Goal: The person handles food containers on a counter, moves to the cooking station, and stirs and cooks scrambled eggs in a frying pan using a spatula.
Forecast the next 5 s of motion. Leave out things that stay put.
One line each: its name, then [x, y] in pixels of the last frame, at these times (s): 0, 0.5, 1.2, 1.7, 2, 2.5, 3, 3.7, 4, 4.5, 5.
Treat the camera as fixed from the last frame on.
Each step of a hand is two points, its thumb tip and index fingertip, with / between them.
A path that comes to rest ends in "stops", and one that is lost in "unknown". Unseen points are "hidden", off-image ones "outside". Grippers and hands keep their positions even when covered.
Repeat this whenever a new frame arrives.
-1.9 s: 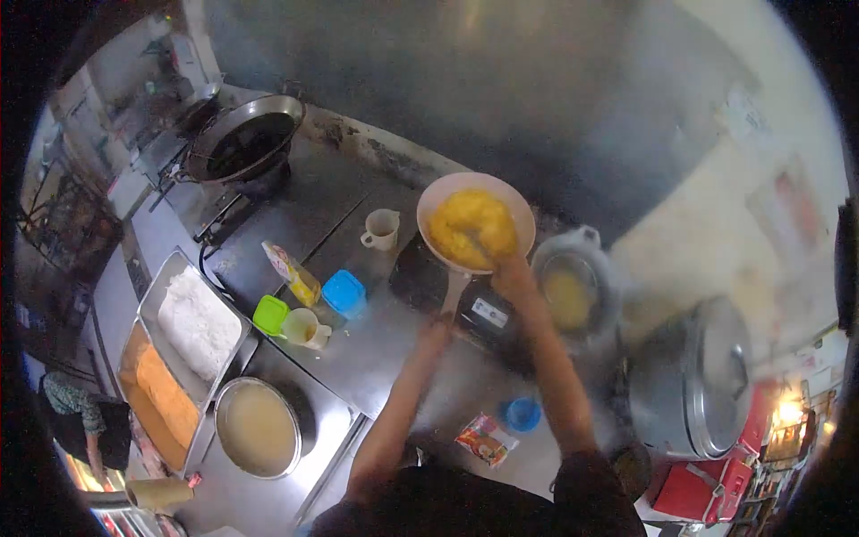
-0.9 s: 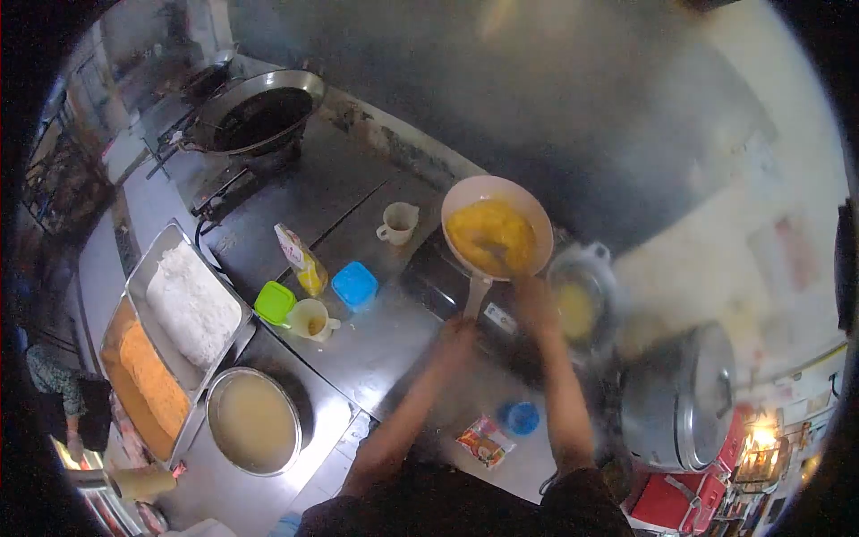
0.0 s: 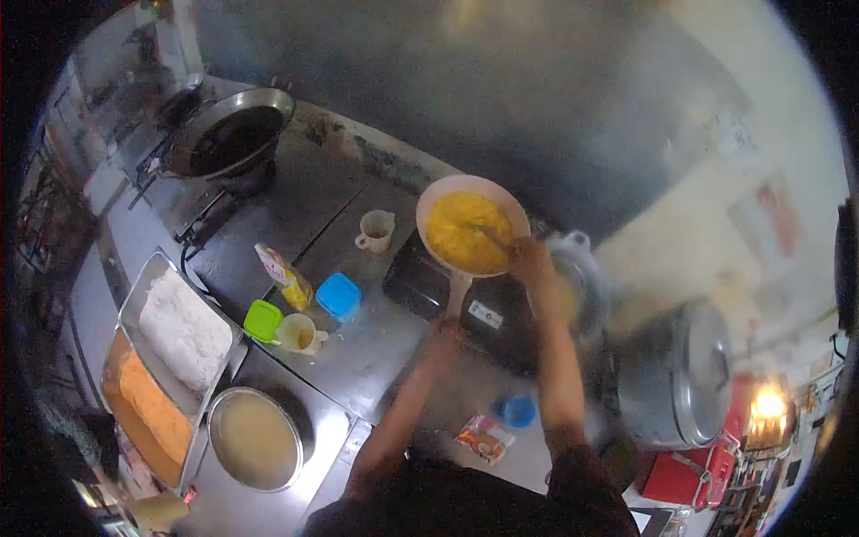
spatula: [497, 240] [480, 259] [493, 238] [507, 230] [486, 267] [481, 240] [484, 257] [511, 215] [491, 205] [537, 226] [543, 232]
right hand: [496, 256]/[502, 235] [488, 268]/[493, 258] [498, 251]/[504, 238] [530, 238]/[536, 237] [509, 276]/[512, 270] [490, 246]/[492, 231] [508, 265]/[506, 255] [533, 234]/[536, 234] [519, 211]/[522, 207] [565, 209]/[569, 207] [554, 196]/[553, 203]

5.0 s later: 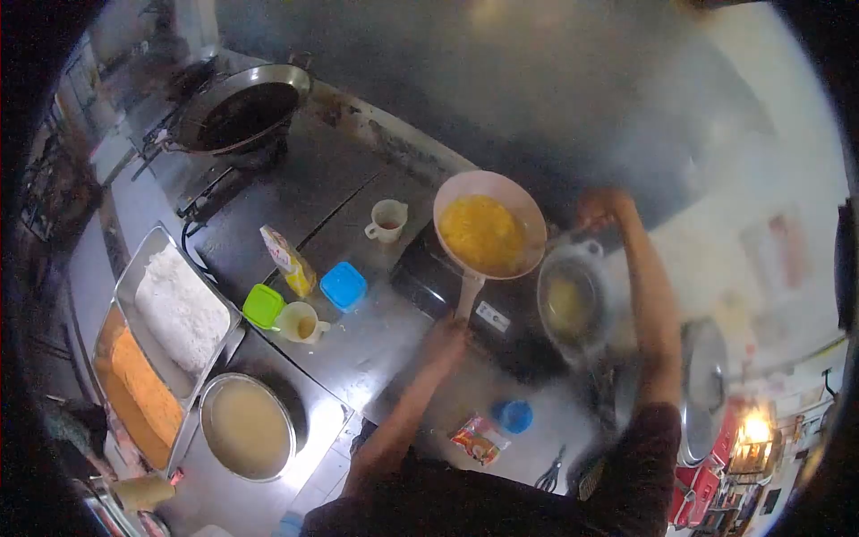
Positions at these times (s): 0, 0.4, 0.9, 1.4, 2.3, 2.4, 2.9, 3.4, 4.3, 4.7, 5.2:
spatula: [560, 239] [481, 243] [529, 233] [492, 246] [530, 267] [518, 281] [492, 253] [523, 265] [531, 235] [532, 264] [517, 244]
right hand: [575, 203]/[573, 210] [529, 249]/[531, 246] [538, 254]/[541, 247] [500, 259]/[506, 249] [550, 282]/[559, 267] [538, 287]/[547, 275] [503, 269]/[505, 255] [537, 287]/[541, 276] [529, 256]/[535, 254] [546, 284]/[553, 273] [523, 257]/[527, 255]

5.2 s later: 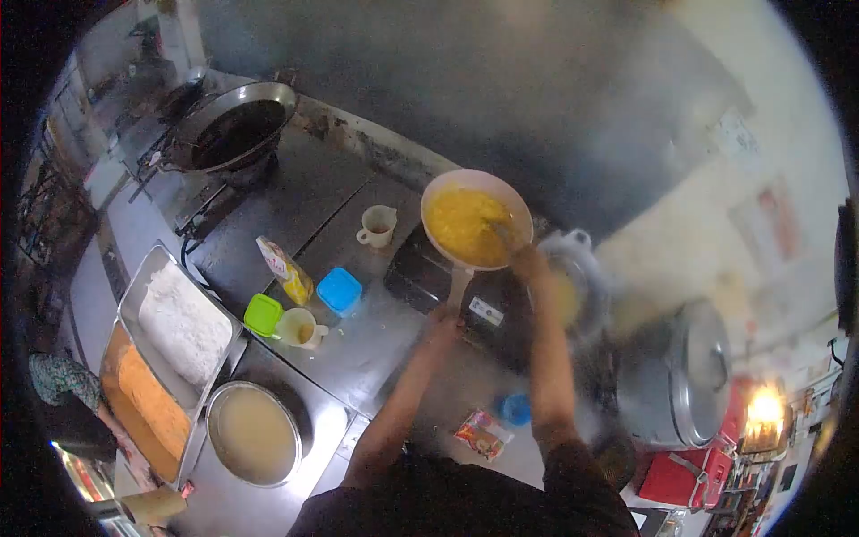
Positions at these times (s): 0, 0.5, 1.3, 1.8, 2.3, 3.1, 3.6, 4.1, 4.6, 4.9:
spatula: [503, 238] [496, 252] [500, 273] [481, 235] [493, 246] [482, 223] [481, 245] [478, 240] [495, 248] [476, 239]
right hand: [510, 250]/[514, 248] [513, 267]/[518, 262] [510, 284]/[515, 262] [485, 251]/[490, 235] [514, 262]/[521, 244] [484, 242]/[492, 223] [501, 259]/[511, 236] [481, 258]/[489, 231] [495, 263]/[501, 243] [483, 252]/[488, 237]

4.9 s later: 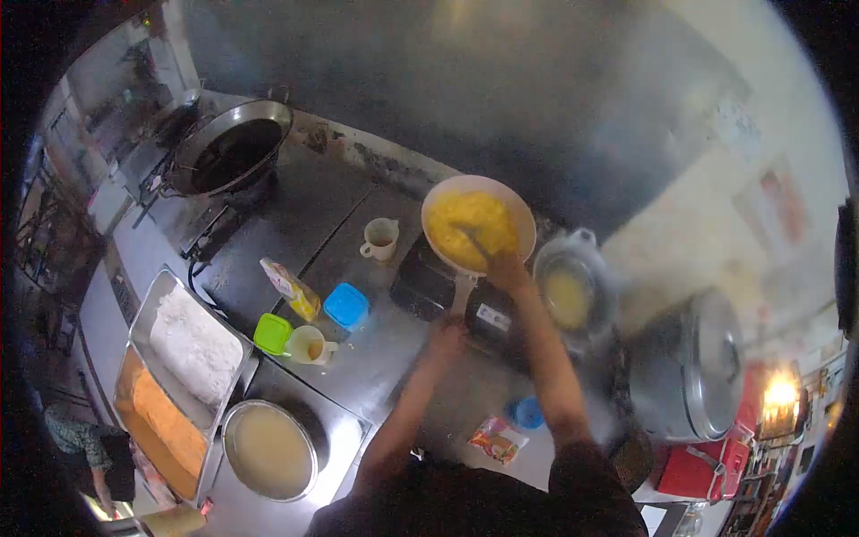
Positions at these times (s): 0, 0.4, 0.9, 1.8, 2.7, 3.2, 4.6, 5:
spatula: [479, 247] [517, 263] [494, 199] [522, 237] [485, 209] [520, 217] [474, 260] [483, 227]
left hand: [466, 332]/[465, 323] [460, 320]/[462, 323] [458, 317]/[457, 309] [458, 316]/[457, 306] [459, 317]/[456, 305] [461, 317]/[458, 307] [464, 316]/[461, 300] [464, 319]/[463, 299]
right hand: [487, 260]/[491, 244] [540, 274]/[542, 264] [524, 201]/[527, 197] [536, 228]/[544, 227] [526, 200]/[531, 191] [545, 203]/[550, 203] [486, 272]/[485, 260] [492, 238]/[490, 216]

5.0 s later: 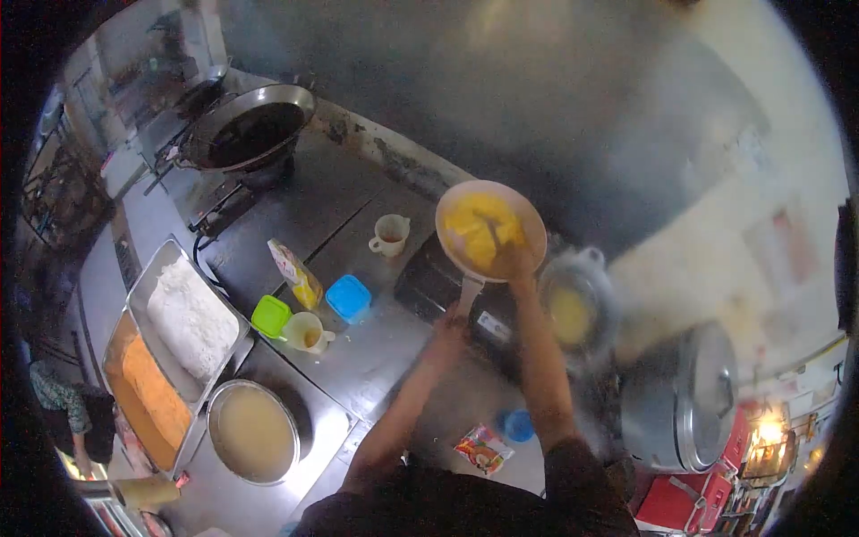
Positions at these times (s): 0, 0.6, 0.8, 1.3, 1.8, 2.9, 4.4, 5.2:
spatula: [494, 235] [512, 262] [521, 283] [489, 244] [499, 261] [500, 241] [486, 252] [493, 253]
right hand: [502, 246]/[502, 225] [534, 285]/[535, 271] [541, 290]/[545, 280] [496, 254]/[498, 236] [523, 268]/[520, 253] [504, 254]/[504, 242] [498, 268]/[501, 256] [510, 266]/[515, 254]

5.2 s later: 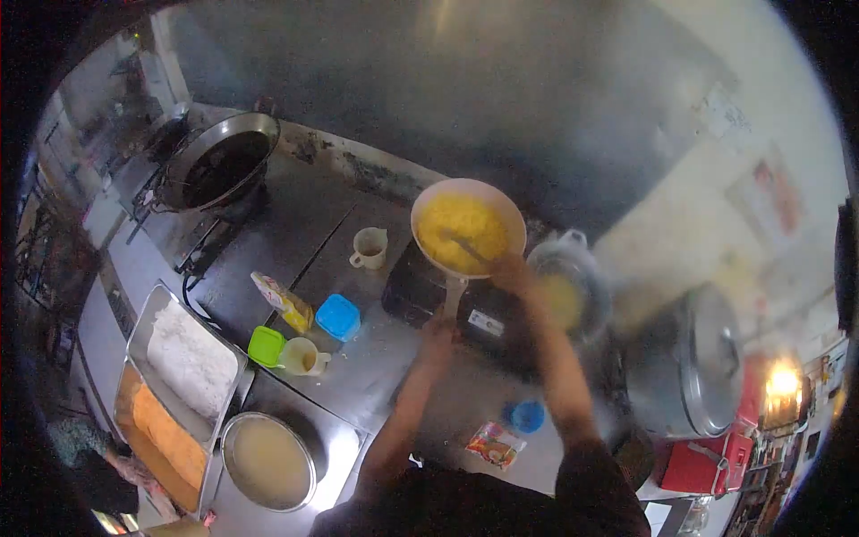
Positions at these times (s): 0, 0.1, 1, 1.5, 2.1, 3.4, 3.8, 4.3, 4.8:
spatula: [472, 251] [501, 252] [481, 261] [499, 236] [465, 252] [468, 228] [468, 257] [505, 259] [462, 224]
left hand: [452, 320]/[451, 306] [454, 321]/[452, 304] [431, 340]/[426, 323] [434, 339]/[431, 320] [436, 342]/[427, 326] [437, 336]/[430, 316] [437, 337]/[432, 318] [439, 338]/[437, 325] [439, 336]/[438, 324]
right hand: [491, 262]/[495, 249] [526, 263]/[530, 253] [503, 273]/[507, 261] [497, 251]/[502, 253] [470, 263]/[477, 259] [468, 246]/[467, 246] [483, 274]/[488, 265] [515, 274]/[517, 266] [496, 219]/[498, 212]

